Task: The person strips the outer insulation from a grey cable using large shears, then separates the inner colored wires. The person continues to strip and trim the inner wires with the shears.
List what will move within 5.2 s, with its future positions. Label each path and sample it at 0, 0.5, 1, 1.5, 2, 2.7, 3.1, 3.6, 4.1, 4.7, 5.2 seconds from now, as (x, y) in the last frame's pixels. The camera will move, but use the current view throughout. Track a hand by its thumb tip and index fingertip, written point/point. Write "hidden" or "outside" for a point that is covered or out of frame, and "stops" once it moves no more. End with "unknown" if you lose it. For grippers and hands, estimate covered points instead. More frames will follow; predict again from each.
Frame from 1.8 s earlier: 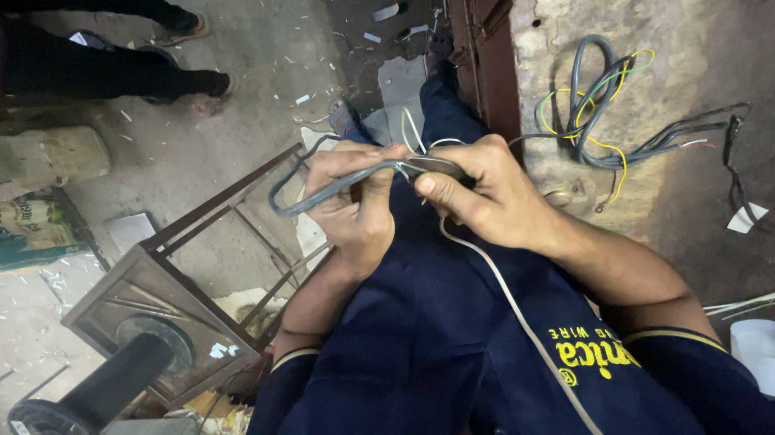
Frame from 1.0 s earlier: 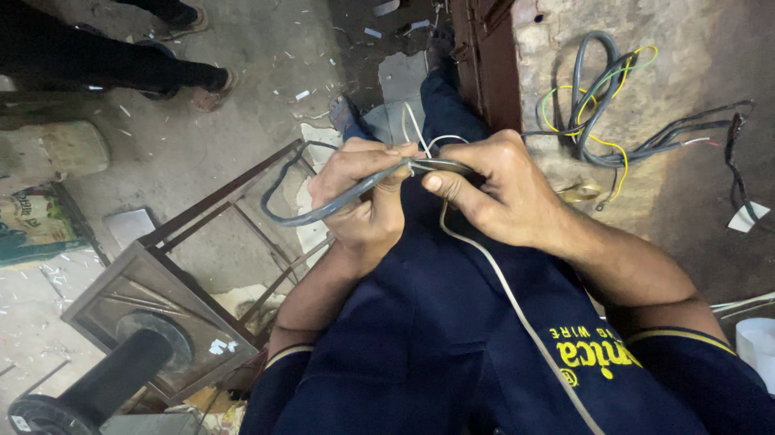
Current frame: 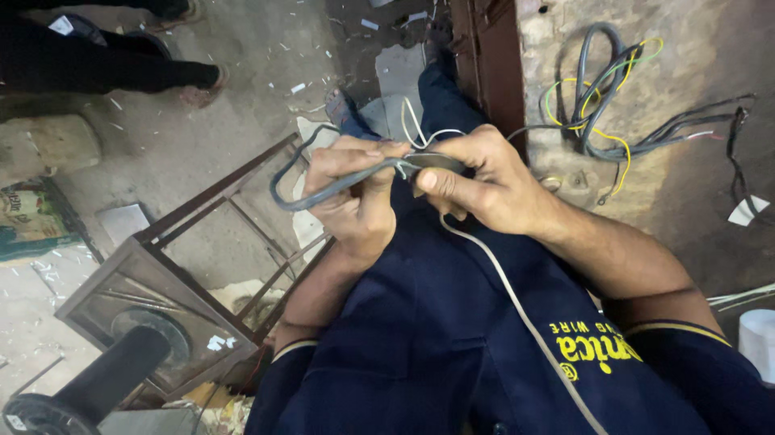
large brass-handled shears: (453, 166) (467, 164) (460, 180) (662, 57) hidden hidden hidden (696, 112) (696, 112) (696, 112) (733, 68)
grey multi-core cable with colored inner wires: (345, 182) (363, 202) (370, 214) (371, 161) (330, 129) (372, 123) (382, 136) (380, 153) (403, 92) (445, 85) (413, 114)
left hand: (391, 165)/(370, 163) (401, 157)/(395, 161) (398, 167)/(397, 173) (391, 166)/(376, 153) (381, 134)/(369, 121) (397, 149)/(389, 136) (415, 171)/(408, 157) (411, 139)/(403, 141) (444, 216)/(447, 184) (444, 105)/(456, 101) (417, 110)/(416, 103)
right hand: (421, 179)/(423, 200) (436, 179)/(447, 177) (447, 190)/(470, 180) (643, 68)/(636, 85) (596, 32)/outside (453, 113)/(455, 143) (459, 118)/(464, 147) (462, 145)/(473, 177) (452, 147)/(449, 125) (488, 123)/(475, 96) (716, 88)/(741, 47)

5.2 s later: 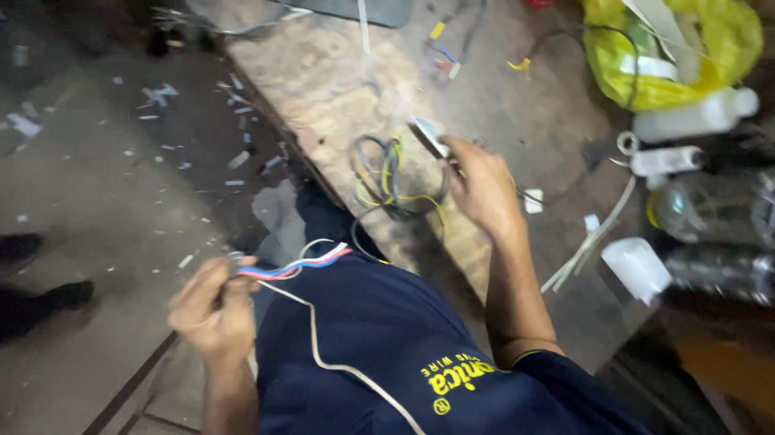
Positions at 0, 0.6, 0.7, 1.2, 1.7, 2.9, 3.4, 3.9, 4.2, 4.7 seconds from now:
large brass-handled shears: (446, 155) (463, 171) (463, 165) (463, 169) (370, 239) (303, 282) (302, 280) (303, 282) (306, 284) (308, 287)
grey multi-core cable with colored inner wires: (242, 268) (222, 270) (221, 270) (228, 268) (231, 280) (255, 299) (261, 315) (262, 320) (266, 319) (268, 325)
left hand: (244, 264)/(242, 259) (217, 265)/(219, 260) (215, 265)/(222, 261) (213, 273)/(211, 262) (228, 287)/(221, 274) (231, 326)/(244, 300) (241, 309)/(249, 299) (239, 319)/(249, 301) stops
right hand: (444, 168)/(443, 143) (474, 202)/(492, 187) (473, 192)/(488, 189) (474, 190)/(475, 188) (391, 300)/(370, 238) (338, 337)/(341, 274) (341, 334)/(345, 279) (344, 334)/(347, 282) stops

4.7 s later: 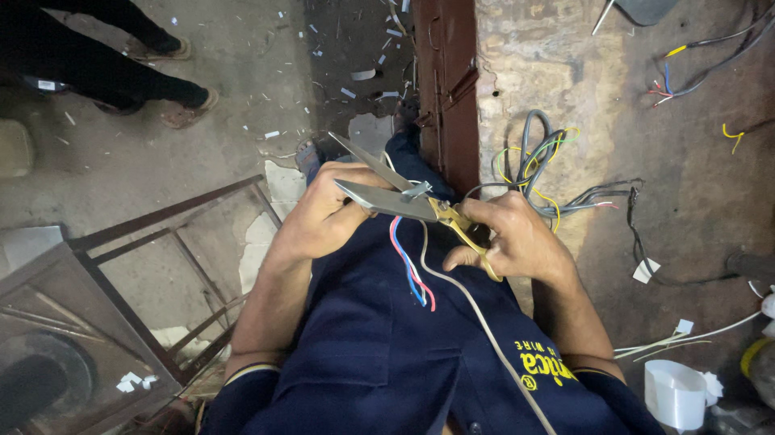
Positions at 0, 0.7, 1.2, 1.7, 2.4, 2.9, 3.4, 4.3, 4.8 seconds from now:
large brass-handled shears: (432, 209) (450, 212) (436, 220) (435, 228) (432, 223) (437, 219) (429, 234) stops
grey multi-core cable with colored inner wires: (398, 217) (385, 216) (404, 220) (406, 231) (388, 241) (417, 246) (409, 232) stops
left hand: (377, 202)/(398, 191) (391, 204)/(396, 192) (404, 222)/(410, 202) (402, 229)/(406, 216) (387, 223)/(391, 212) (396, 204)/(392, 196) (402, 204)/(387, 216) (400, 226)/(397, 218) (394, 222)/(395, 209)
right hand: (447, 269)/(470, 227) (467, 296)/(467, 212) (454, 305)/(461, 212) (446, 298)/(466, 219) (446, 273)/(473, 229) (454, 299)/(458, 220) (451, 321)/(443, 230) (440, 319)/(453, 234) (439, 298)/(462, 239)

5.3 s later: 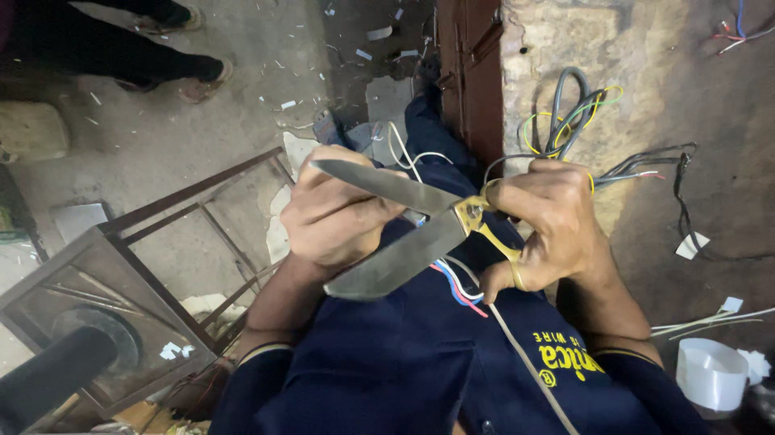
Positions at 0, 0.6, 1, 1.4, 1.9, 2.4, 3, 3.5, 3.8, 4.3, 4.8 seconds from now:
large brass-handled shears: (455, 213) (456, 220) (456, 222) (450, 206) (532, 153) (508, 23) (529, 165) (469, 138) (468, 137) (469, 131) (464, 129)
grey multi-core cable with colored inner wires: (415, 219) (419, 230) (413, 230) (366, 255) (420, 147) (425, 164) (399, 135) (414, 140) (416, 133) (433, 123) (431, 120)
left hand: (407, 204)/(402, 198) (417, 212)/(407, 211) (405, 209)/(411, 207) (407, 214)/(403, 199) (417, 153)/(414, 144) (418, 178)/(419, 164) (389, 144)/(401, 141) (406, 163)/(412, 144) (408, 153)/(416, 134) (411, 155)/(429, 125) (406, 149)/(428, 124)
right hand: (484, 307)/(495, 207) (469, 297)/(498, 211) (468, 282)/(496, 211) (465, 257)/(498, 206) (431, 225)/(478, 140) (432, 128)/(450, 96) (490, 201)/(540, 150) (450, 195)/(525, 128) (450, 195)/(526, 130) (453, 182)/(532, 135) (447, 184)/(519, 137)

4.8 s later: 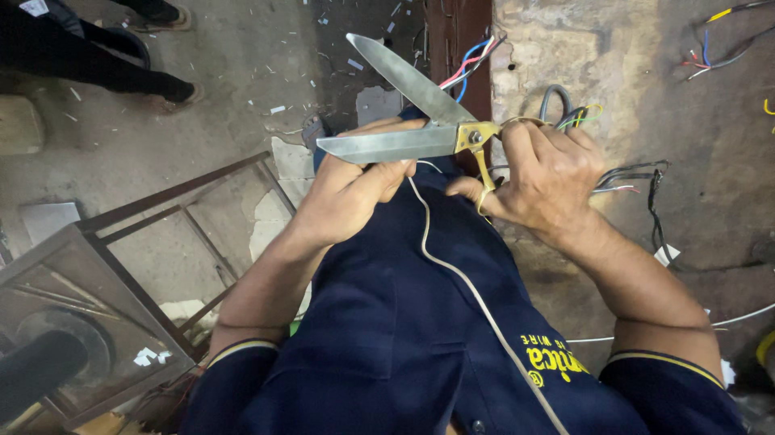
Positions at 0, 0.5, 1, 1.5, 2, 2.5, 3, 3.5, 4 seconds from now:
large brass-handled shears: (460, 135) (455, 123) (471, 134) (468, 142) (462, 123) (593, 37) (618, 137) (532, 235) (451, 238)
grey multi-core cable with colored inner wires: (431, 123) (439, 79) (430, 119) (438, 130) (423, 140) (435, 148) (415, 131) (411, 144) (418, 144)
left hand: (406, 150)/(428, 127) (406, 138)/(411, 167) (414, 147)/(421, 117) (432, 163)/(434, 135) (429, 146)/(429, 124) (428, 160)/(442, 144) (406, 139)/(414, 129) (395, 138)/(416, 143) (412, 133)/(426, 132)
right hand: (443, 187)/(513, 145) (451, 167)/(504, 145) (457, 191)/(533, 150) (451, 195)/(526, 151) (451, 166)/(500, 156) (505, 143)/(513, 108) (469, 178)/(503, 162) (417, 193)/(451, 198) (414, 214)/(439, 204)

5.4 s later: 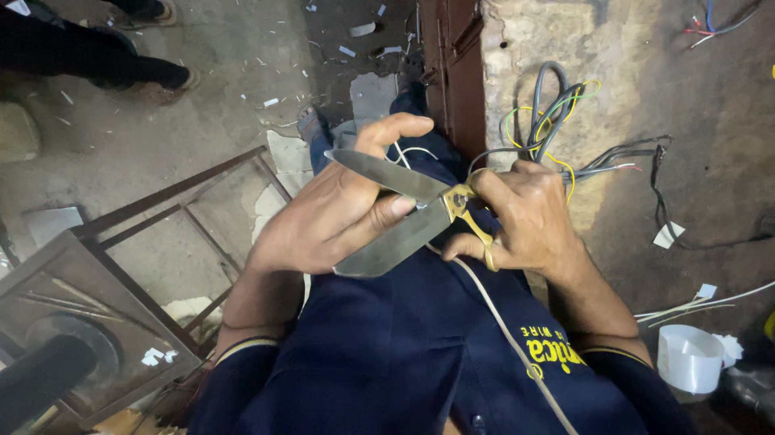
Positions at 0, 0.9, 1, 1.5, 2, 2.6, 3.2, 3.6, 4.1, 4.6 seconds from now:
large brass-handled shears: (443, 203) (465, 165) (467, 156) (474, 101) (424, 142) (513, 133) (484, 117) (464, 193) (464, 222) (461, 233)
grey multi-core cable with colored inner wires: (418, 204) (389, 176) (397, 178) (405, 167) (399, 162) (402, 136) (401, 150) (420, 204) (433, 236) (429, 242)
left hand: (406, 208)/(414, 185) (379, 181)/(386, 165) (397, 179)/(390, 163) (399, 169)/(409, 184) (399, 135)/(407, 125) (402, 139)/(409, 150) (384, 154)/(405, 168) (408, 205)/(430, 207) (426, 239)/(420, 257) (402, 255)/(414, 260)
right hand: (440, 259)/(473, 192) (471, 248)/(457, 199) (470, 240)/(450, 202) (441, 174)/(462, 160) (407, 162)/(419, 157) (415, 160)/(441, 166) (422, 173)/(436, 154) (481, 268)/(491, 179) (484, 289)/(493, 193) (483, 282)/(498, 205)

